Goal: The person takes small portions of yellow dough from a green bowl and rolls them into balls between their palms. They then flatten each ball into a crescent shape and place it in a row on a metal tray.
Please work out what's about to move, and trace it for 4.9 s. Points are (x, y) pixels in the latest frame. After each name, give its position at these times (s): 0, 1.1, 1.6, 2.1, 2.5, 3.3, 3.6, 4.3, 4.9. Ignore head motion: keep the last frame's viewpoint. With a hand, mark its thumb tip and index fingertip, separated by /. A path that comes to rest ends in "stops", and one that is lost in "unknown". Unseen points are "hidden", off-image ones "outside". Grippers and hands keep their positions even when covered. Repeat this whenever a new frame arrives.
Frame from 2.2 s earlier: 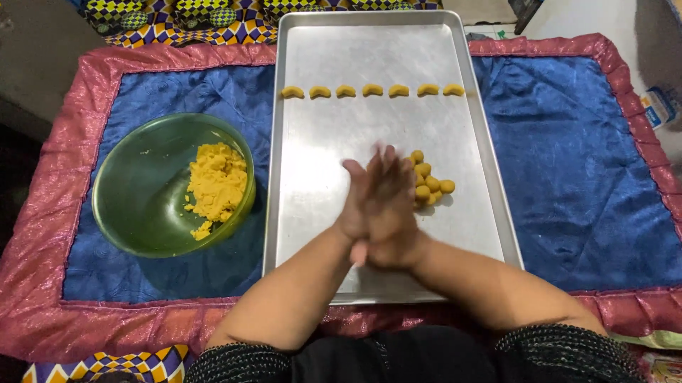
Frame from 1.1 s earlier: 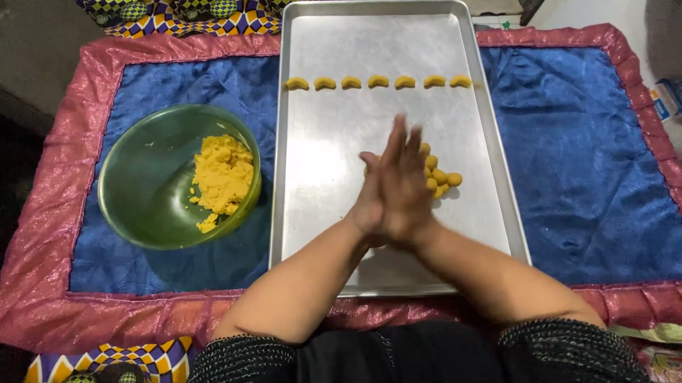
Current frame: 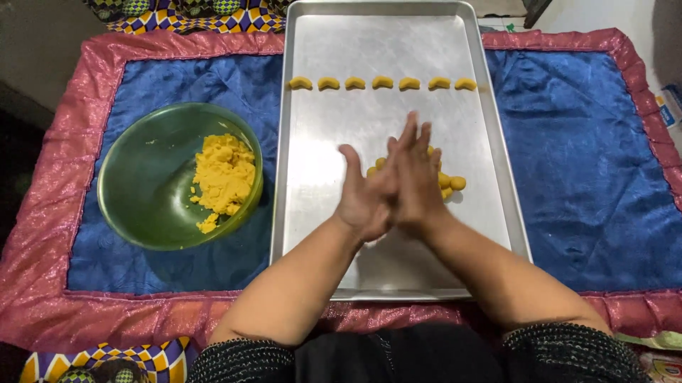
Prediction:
left hand: (331, 146)/(412, 118) (293, 185)/(356, 140) (303, 160)/(369, 153) (304, 140)/(397, 140) (301, 153)/(374, 136) (301, 159)/(362, 148) (334, 172)/(370, 170) (321, 162)/(404, 173) (321, 170)/(374, 172)
right hand: (380, 221)/(402, 128) (303, 286)/(313, 185) (323, 260)/(324, 179) (353, 194)/(366, 133) (345, 189)/(357, 144) (334, 212)/(350, 159) (314, 288)/(328, 180) (339, 181)/(372, 124) (322, 283)/(331, 179)

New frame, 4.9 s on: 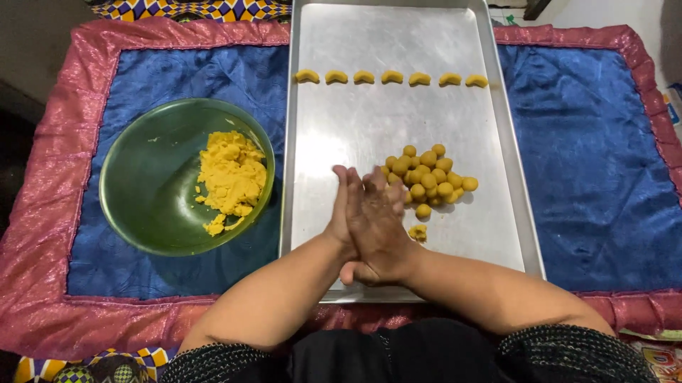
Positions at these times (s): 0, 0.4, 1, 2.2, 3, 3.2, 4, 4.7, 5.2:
left hand: (334, 173)/(388, 175) (328, 169)/(382, 152) (316, 165)/(387, 143) (328, 178)/(405, 160) (336, 165)/(405, 157) (320, 162)/(400, 138) (321, 172)/(383, 148) (349, 282)/(369, 160) (331, 172)/(397, 165)
right hand: (339, 292)/(350, 185) (340, 277)/(358, 177) (348, 218)/(375, 159) (339, 295)/(358, 186) (343, 291)/(366, 181) (356, 225)/(387, 143) (342, 246)/(375, 164) (347, 276)/(366, 175) (347, 274)/(366, 174)

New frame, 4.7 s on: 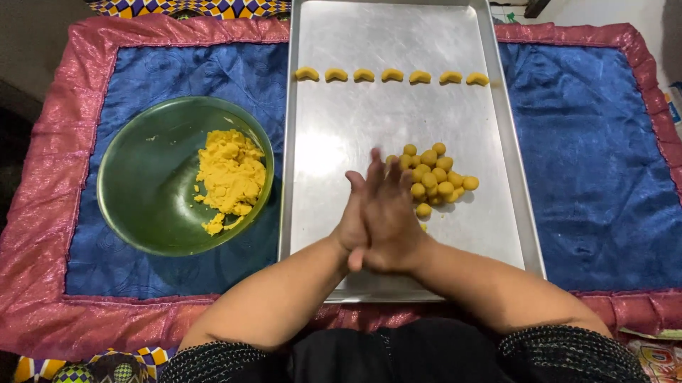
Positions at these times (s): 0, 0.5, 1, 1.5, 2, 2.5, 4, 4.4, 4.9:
left hand: (350, 281)/(371, 159) (332, 171)/(399, 163) (319, 177)/(385, 150) (319, 178)/(397, 141) (332, 170)/(388, 157) (338, 153)/(399, 145) (321, 181)/(391, 149) (334, 190)/(389, 156) (326, 184)/(391, 155)
right hand: (348, 275)/(368, 174) (348, 273)/(368, 173) (349, 254)/(375, 163) (360, 205)/(380, 151) (376, 211)/(403, 133) (377, 218)/(405, 133) (352, 261)/(369, 162) (347, 274)/(378, 165) (376, 219)/(411, 129)

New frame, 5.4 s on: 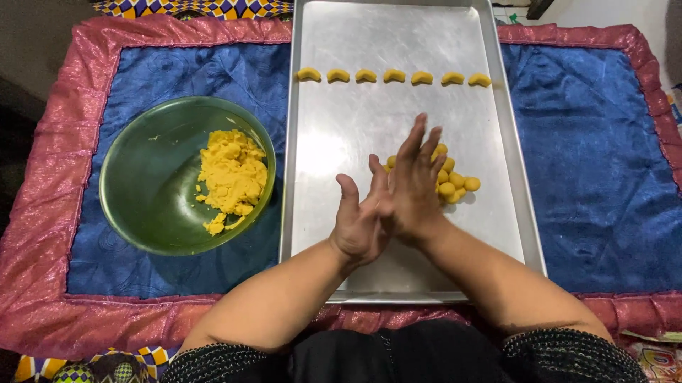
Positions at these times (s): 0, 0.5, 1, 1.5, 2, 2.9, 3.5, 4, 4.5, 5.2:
yellow dough piece: hidden (378, 213) (375, 209) (374, 209) (372, 165) (306, 94) stops
left hand: (327, 185)/(389, 153) (332, 183)/(393, 158) (319, 163)/(377, 152) (350, 162)/(360, 131) (331, 148)/(332, 142) (342, 161)/(338, 158) (345, 161)/(338, 159) (341, 158)/(331, 155) (363, 144)/(347, 147) (335, 149)/(389, 147)
right hand: (371, 217)/(420, 125) (352, 215)/(398, 141) (384, 216)/(389, 165) (382, 214)/(374, 202) (373, 169)/(380, 159) (309, 99)/(311, 89) (329, 100)/(341, 87) (377, 178)/(380, 172) (386, 184)/(386, 177) (363, 226)/(368, 162)

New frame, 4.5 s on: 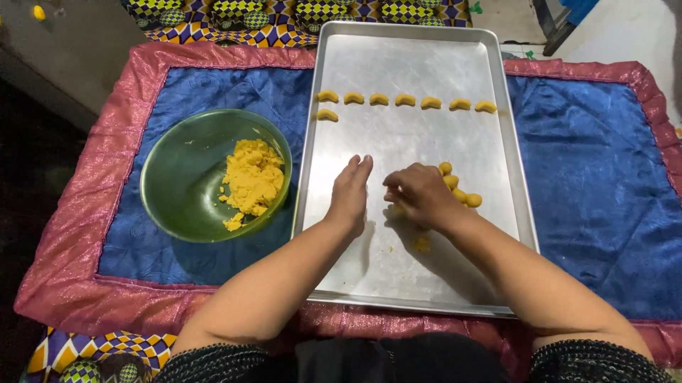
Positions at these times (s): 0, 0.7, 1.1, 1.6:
left hand: (367, 155)/(355, 160) (343, 158)/(390, 158) (335, 158)/(410, 144) (352, 166)/(422, 168)
right hand: (389, 195)/(389, 189) (364, 229)/(372, 171) (379, 198)/(391, 160) (394, 190)/(426, 136)

